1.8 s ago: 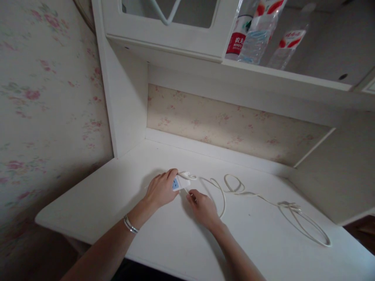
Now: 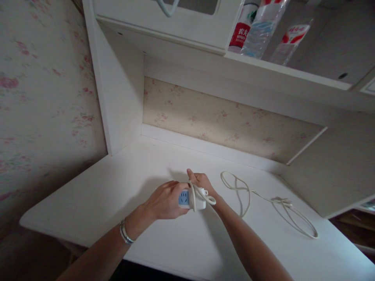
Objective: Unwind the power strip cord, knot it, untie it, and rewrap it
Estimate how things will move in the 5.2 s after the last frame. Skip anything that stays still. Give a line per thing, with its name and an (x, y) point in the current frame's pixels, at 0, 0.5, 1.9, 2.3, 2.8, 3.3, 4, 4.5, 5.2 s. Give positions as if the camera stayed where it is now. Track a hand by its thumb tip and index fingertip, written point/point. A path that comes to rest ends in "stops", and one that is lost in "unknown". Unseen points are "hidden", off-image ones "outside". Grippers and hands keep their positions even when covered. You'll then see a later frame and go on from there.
white power strip with cord: (185, 198) (182, 193) (179, 187) (190, 203) (194, 206) (180, 173) (182, 180) (193, 209) (189, 188)
left hand: (186, 206)/(190, 187) (185, 200)/(189, 181) (177, 192)/(181, 179) (192, 211)/(191, 200) (198, 222)/(200, 203) (183, 177)/(182, 167) (175, 186)/(184, 173) (186, 213)/(198, 203) (190, 196)/(194, 182)
right hand: (189, 171)/(191, 187) (187, 192)/(185, 187) (183, 200)/(189, 203) (185, 177)/(193, 183) (198, 169)/(200, 180) (198, 186)/(199, 194) (192, 193)/(195, 201) (203, 184)/(206, 196) (197, 189)/(195, 193)

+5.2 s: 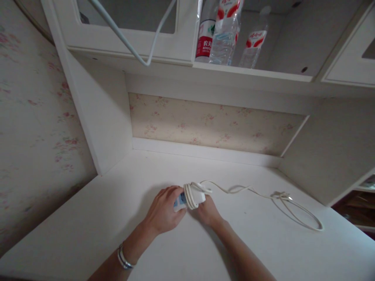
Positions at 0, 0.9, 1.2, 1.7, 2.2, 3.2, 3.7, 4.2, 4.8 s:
white power strip with cord: (183, 199) (177, 187) (178, 191) (198, 224) (185, 194) (197, 215) (197, 220) (192, 201) (190, 194)
left hand: (183, 207)/(186, 191) (175, 195)/(176, 178) (171, 201)/(178, 182) (190, 232)/(201, 213) (178, 203)/(185, 187) (190, 223)/(195, 211) (191, 232)/(197, 218) (189, 214)/(195, 200) (183, 199)/(188, 194)
right hand: (192, 198)/(191, 202) (190, 203)/(189, 204) (192, 192)/(192, 194) (194, 174)/(192, 174) (193, 204)/(195, 205) (193, 176)/(196, 176) (193, 185)/(193, 184) (198, 208)/(195, 207) (198, 207)/(198, 209)

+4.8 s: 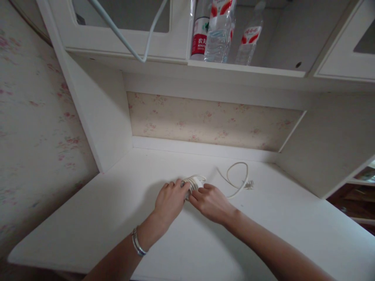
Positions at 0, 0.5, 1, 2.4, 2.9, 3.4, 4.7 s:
white power strip with cord: (187, 188) (202, 221) (190, 191) (196, 208) (176, 181) (181, 190) (189, 200)
left hand: (181, 193)/(186, 189) (197, 232)/(197, 218) (184, 200)/(186, 192) (188, 213)/(192, 210) (171, 187)/(170, 183) (173, 196)/(174, 190) (182, 207)/(189, 196)
right hand: (195, 200)/(195, 202) (193, 172)/(193, 172) unknown

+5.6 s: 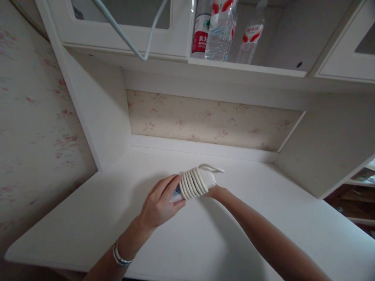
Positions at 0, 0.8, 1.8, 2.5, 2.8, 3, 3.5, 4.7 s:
white power strip with cord: (186, 186) (187, 199) (189, 205) (195, 201) (206, 203) (207, 203) (205, 202) (234, 187)
left hand: (179, 196)/(181, 177) (182, 206)/(189, 198) (189, 214)/(191, 206) (194, 211)/(195, 200) (207, 221)/(207, 205) (201, 220)/(202, 198) (197, 208)/(198, 201) (200, 214)/(204, 200)

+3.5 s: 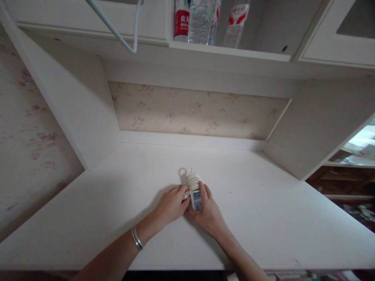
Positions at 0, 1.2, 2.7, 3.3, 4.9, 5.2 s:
white power strip with cord: (195, 192) (223, 176) (239, 169) (241, 169) (230, 168) (229, 169)
left hand: (188, 198)/(189, 192) (190, 204)/(195, 191) (191, 208)/(195, 205) (190, 204)/(194, 202) (185, 196)/(186, 194) (212, 174)/(208, 169)
right hand: (193, 208)/(200, 182) (223, 185)/(225, 171) (239, 175)/(241, 163) (227, 177)/(223, 164) (224, 173)/(234, 158) (227, 177)/(239, 165)

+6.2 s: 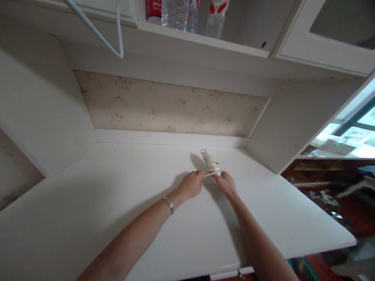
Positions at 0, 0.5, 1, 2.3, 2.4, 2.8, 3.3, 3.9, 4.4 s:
white power strip with cord: (214, 169) (211, 165) (203, 169) (221, 164) (222, 164) (219, 166) stops
left hand: (204, 178)/(204, 177) (196, 171)/(198, 169) (200, 177)/(202, 178) (173, 185)/(176, 179) (166, 187)/(170, 182) (165, 189)/(168, 187) (164, 185)/(169, 187) (166, 188)/(170, 191) (165, 189)/(170, 192)
right hand: (212, 172)/(217, 177) (211, 170)/(210, 175) (203, 176)/(202, 175) unknown

